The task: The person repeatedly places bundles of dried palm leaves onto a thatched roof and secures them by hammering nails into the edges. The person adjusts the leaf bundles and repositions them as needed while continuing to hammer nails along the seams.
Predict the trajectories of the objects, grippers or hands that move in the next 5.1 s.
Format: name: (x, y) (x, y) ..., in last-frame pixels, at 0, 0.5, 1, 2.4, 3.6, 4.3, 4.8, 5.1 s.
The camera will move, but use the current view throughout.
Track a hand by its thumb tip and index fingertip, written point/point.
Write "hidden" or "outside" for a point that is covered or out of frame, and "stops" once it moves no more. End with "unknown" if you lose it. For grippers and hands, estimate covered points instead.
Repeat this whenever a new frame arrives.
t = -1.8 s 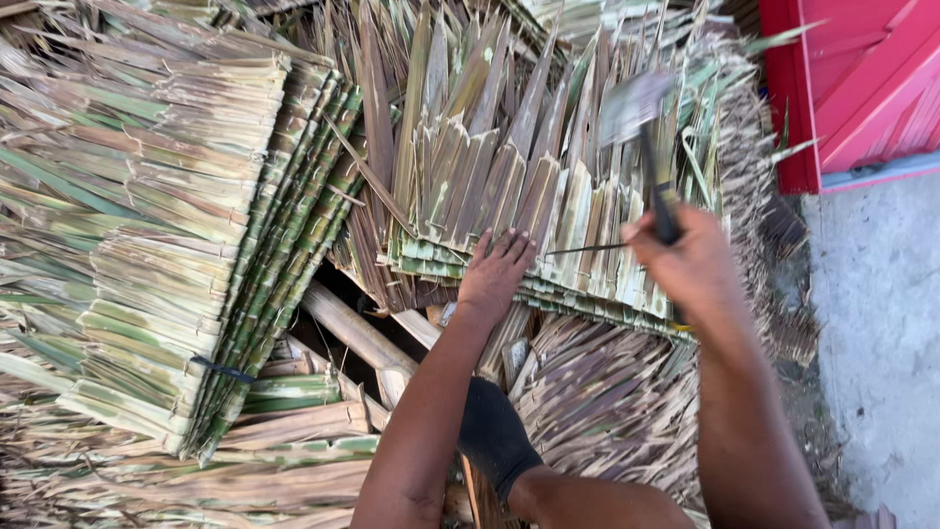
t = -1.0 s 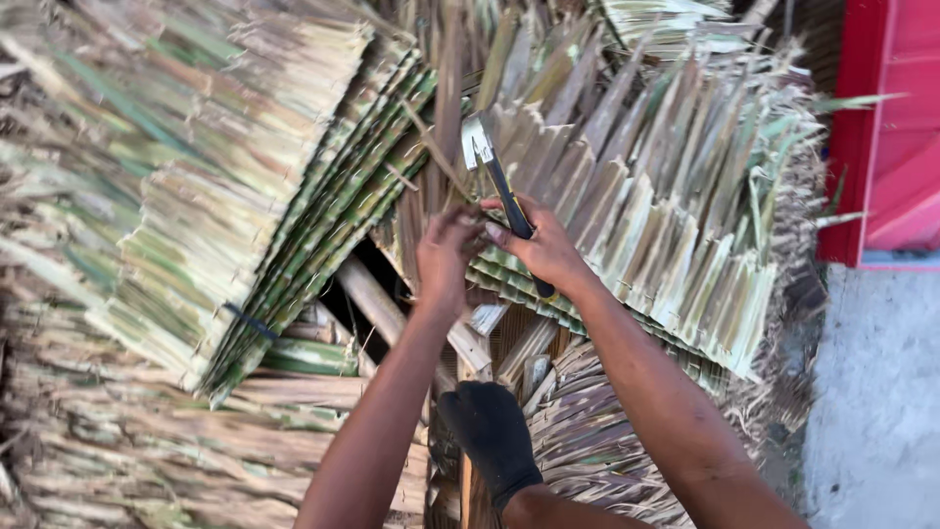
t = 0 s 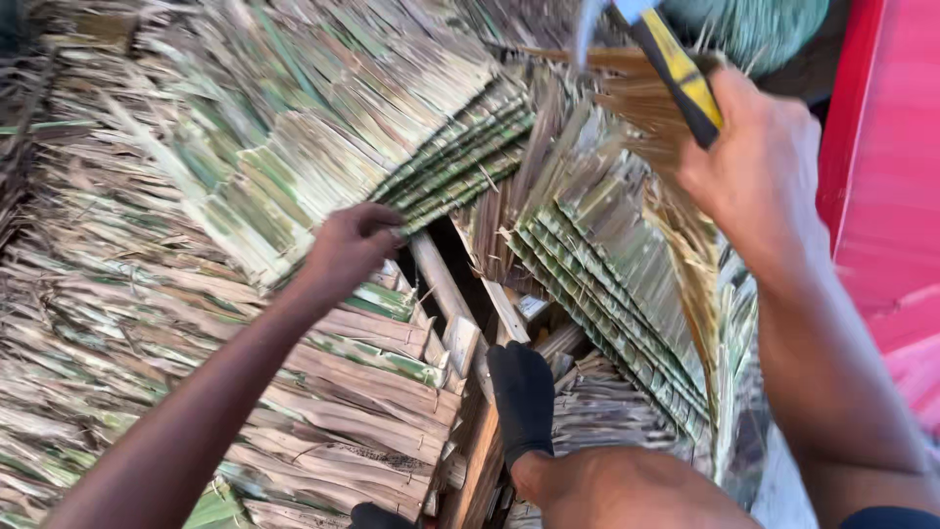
claw hammer with black and yellow handle: (668, 62) outside hidden outside outside outside outside outside
brown and green palm leaf panel: (683, 220) outside outside outside outside outside outside outside
left hand: (396, 234)/(400, 221) (98, 463)/outside outside outside outside (670, 485)/(662, 485) outside outside
right hand: (689, 137)/(703, 118) outside unknown

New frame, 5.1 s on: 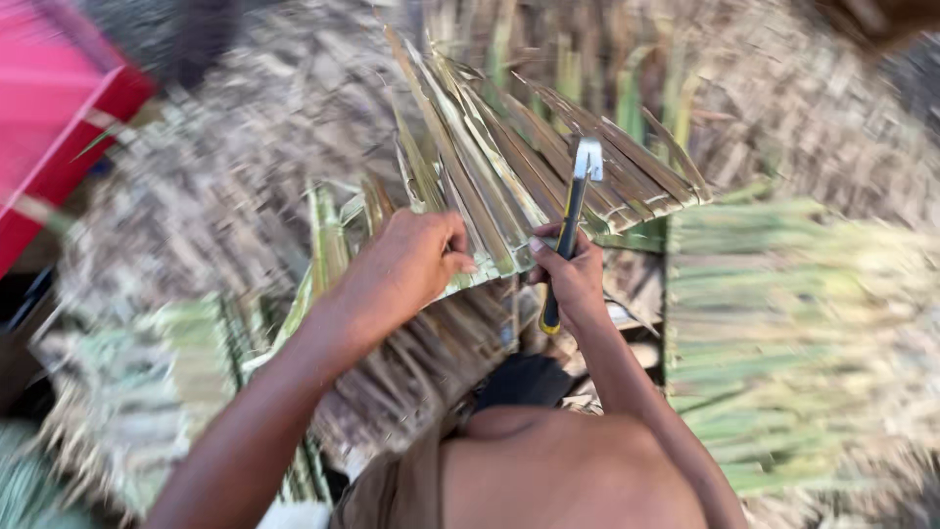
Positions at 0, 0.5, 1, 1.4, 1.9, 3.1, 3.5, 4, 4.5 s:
claw hammer with black and yellow handle: (571, 220) (663, 224) (654, 220) (635, 229) (630, 286) (639, 287) (634, 284) (638, 291) (645, 264)
brown and green palm leaf panel: (492, 176) (634, 140) (618, 141) (610, 147) (597, 153) (589, 159) (569, 163) stops
left hand: (469, 263)/(454, 248) (566, 252)/(567, 245) (567, 246)/(568, 241) (587, 242)/(592, 239) (600, 245)/(602, 241) (601, 251)/(605, 251) (563, 258)/(562, 259) (573, 247)/(569, 258) (572, 243)/(561, 253)
right hand: (536, 246)/(541, 234) (633, 235)/(639, 227) (624, 229)/(629, 225) (623, 244)/(633, 240) (628, 304)/(620, 320) (631, 304)/(634, 319) (628, 311)/(631, 328) (632, 318)/(636, 337) (628, 304)/(632, 314)

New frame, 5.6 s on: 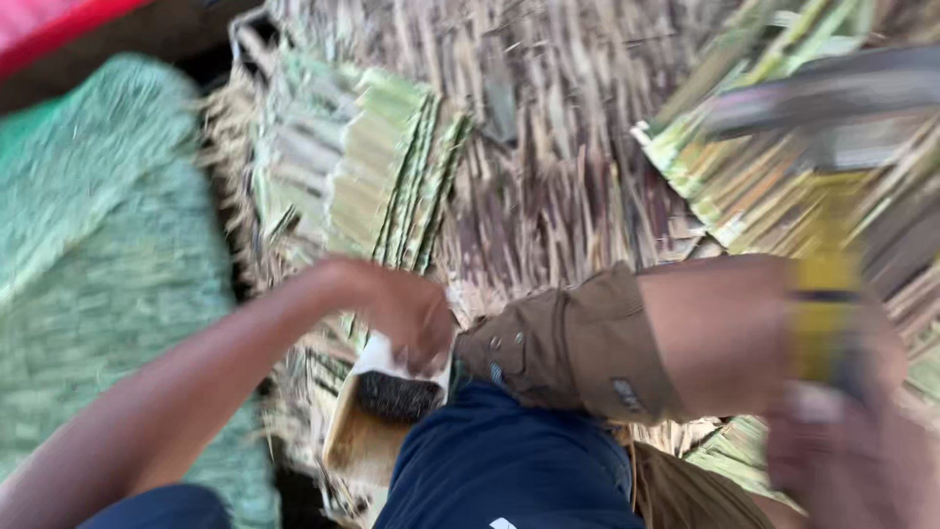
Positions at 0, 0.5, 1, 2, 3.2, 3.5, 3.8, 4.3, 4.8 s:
claw hammer with black and yellow handle: (830, 250) (374, 361) (480, 282) (758, 270) (745, 262) (741, 259) (788, 263) (795, 286) (740, 260)
brown and green palm leaf panel: (808, 191) (808, 191) (808, 191) (846, 168) (814, 183) (813, 181) (811, 183) (815, 184) (810, 167)
left hand: (424, 365)/(427, 366) (417, 382)/(428, 374) (461, 383)/(466, 370) (723, 218)/(724, 217) (683, 187)/(667, 192) stops
right hand: (787, 366)/(735, 359) (412, 398)/(438, 356) (493, 368)/(529, 309) (742, 293)/(734, 312) (734, 281)/(719, 301) (728, 280)/(714, 300) (755, 293)/(728, 304) (753, 290)/(733, 291) (719, 277)/(708, 292)

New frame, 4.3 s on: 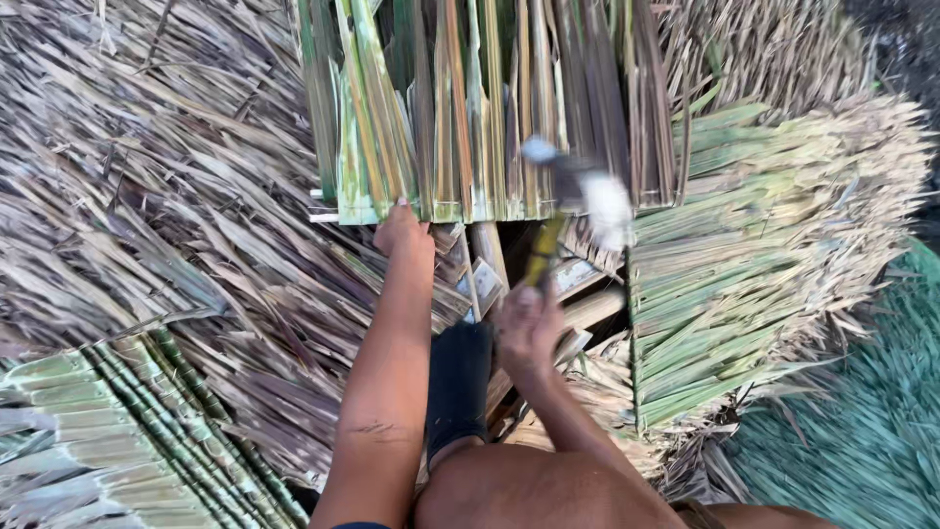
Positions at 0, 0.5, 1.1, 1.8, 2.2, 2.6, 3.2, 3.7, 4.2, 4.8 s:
claw hammer with black and yellow handle: (549, 242) (497, 244) (601, 236) (501, 172) (574, 183) (645, 184) (706, 285) (438, 451) outside outside
brown and green palm leaf panel: (492, 103) (479, 86) (465, 29) stops
left hand: (401, 200)/(402, 211) (401, 198)/(404, 202) (533, 194)/(551, 186) (432, 176)/(467, 94) (534, 219)/(561, 148) (626, 217)/(626, 174) (670, 298)/(682, 259) (384, 386)/(410, 282) outside outside
right hand: (523, 283)/(515, 286) (495, 278)/(504, 290) (601, 282)/(588, 308) (537, 310)/(553, 290) (596, 306)/(566, 285) (641, 339)/(672, 281) (694, 372)/(685, 354) outside/(570, 491) outside outside

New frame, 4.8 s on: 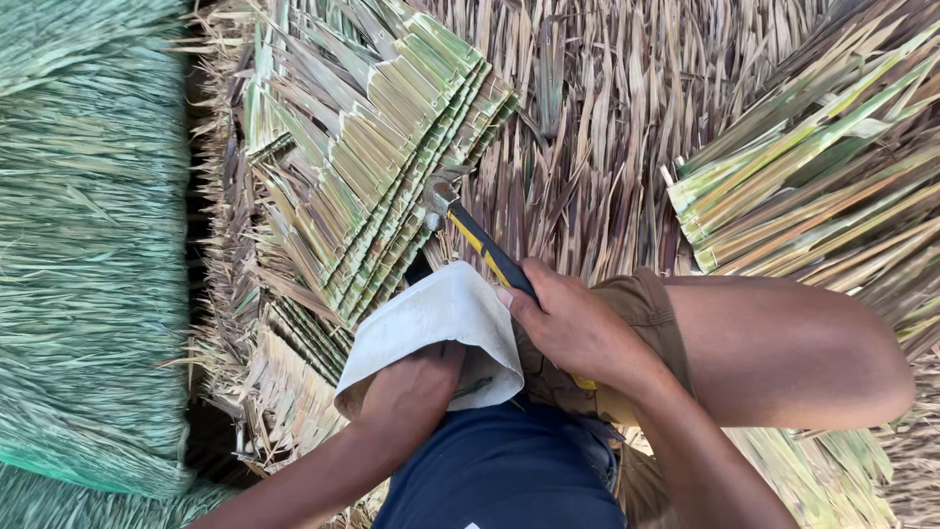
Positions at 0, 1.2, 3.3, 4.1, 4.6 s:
claw hammer with black and yellow handle: (496, 262) (494, 163) outside (646, 527) (650, 484)
pale green palm leaf panel: (360, 154) (346, 125) outside (801, 524) (770, 486)
left hand: (441, 381)/(448, 370) (426, 171)/(429, 171) unknown
right hand: (507, 293)/(527, 297) (517, 211)/(546, 204) outside (645, 507)/(636, 510) (639, 479)/(635, 473)

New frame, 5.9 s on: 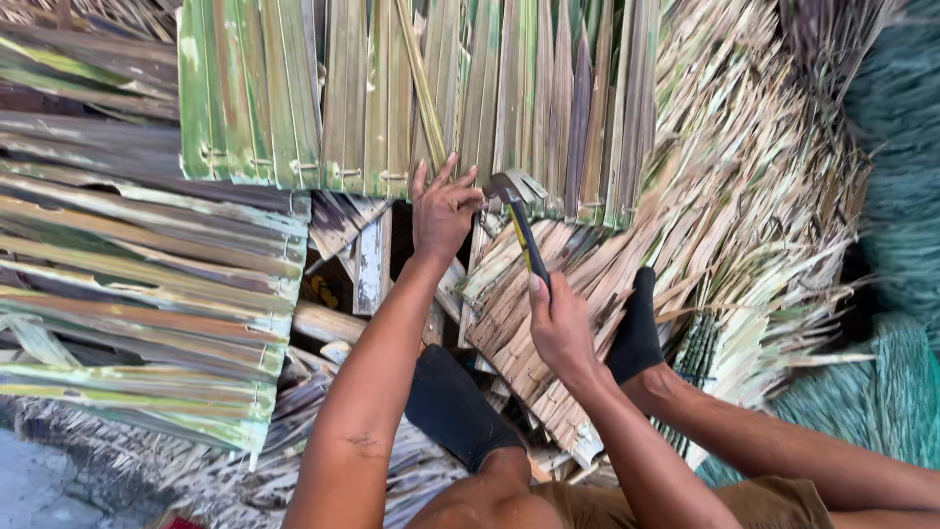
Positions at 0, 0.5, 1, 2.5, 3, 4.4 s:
claw hammer with black and yellow handle: (527, 238) (532, 243) (538, 247) (585, 255) (572, 256) (545, 250)
left hand: (484, 199)/(486, 199) (462, 208)/(457, 198) (438, 190)/(422, 185) (440, 191)/(432, 201) (440, 187)/(428, 201) (440, 190)/(424, 198)
right hand: (534, 279)/(540, 290) (538, 269)/(542, 283) (543, 275)/(545, 297) (564, 289)/(552, 280) (570, 293)/(556, 303) (563, 280)/(550, 297)

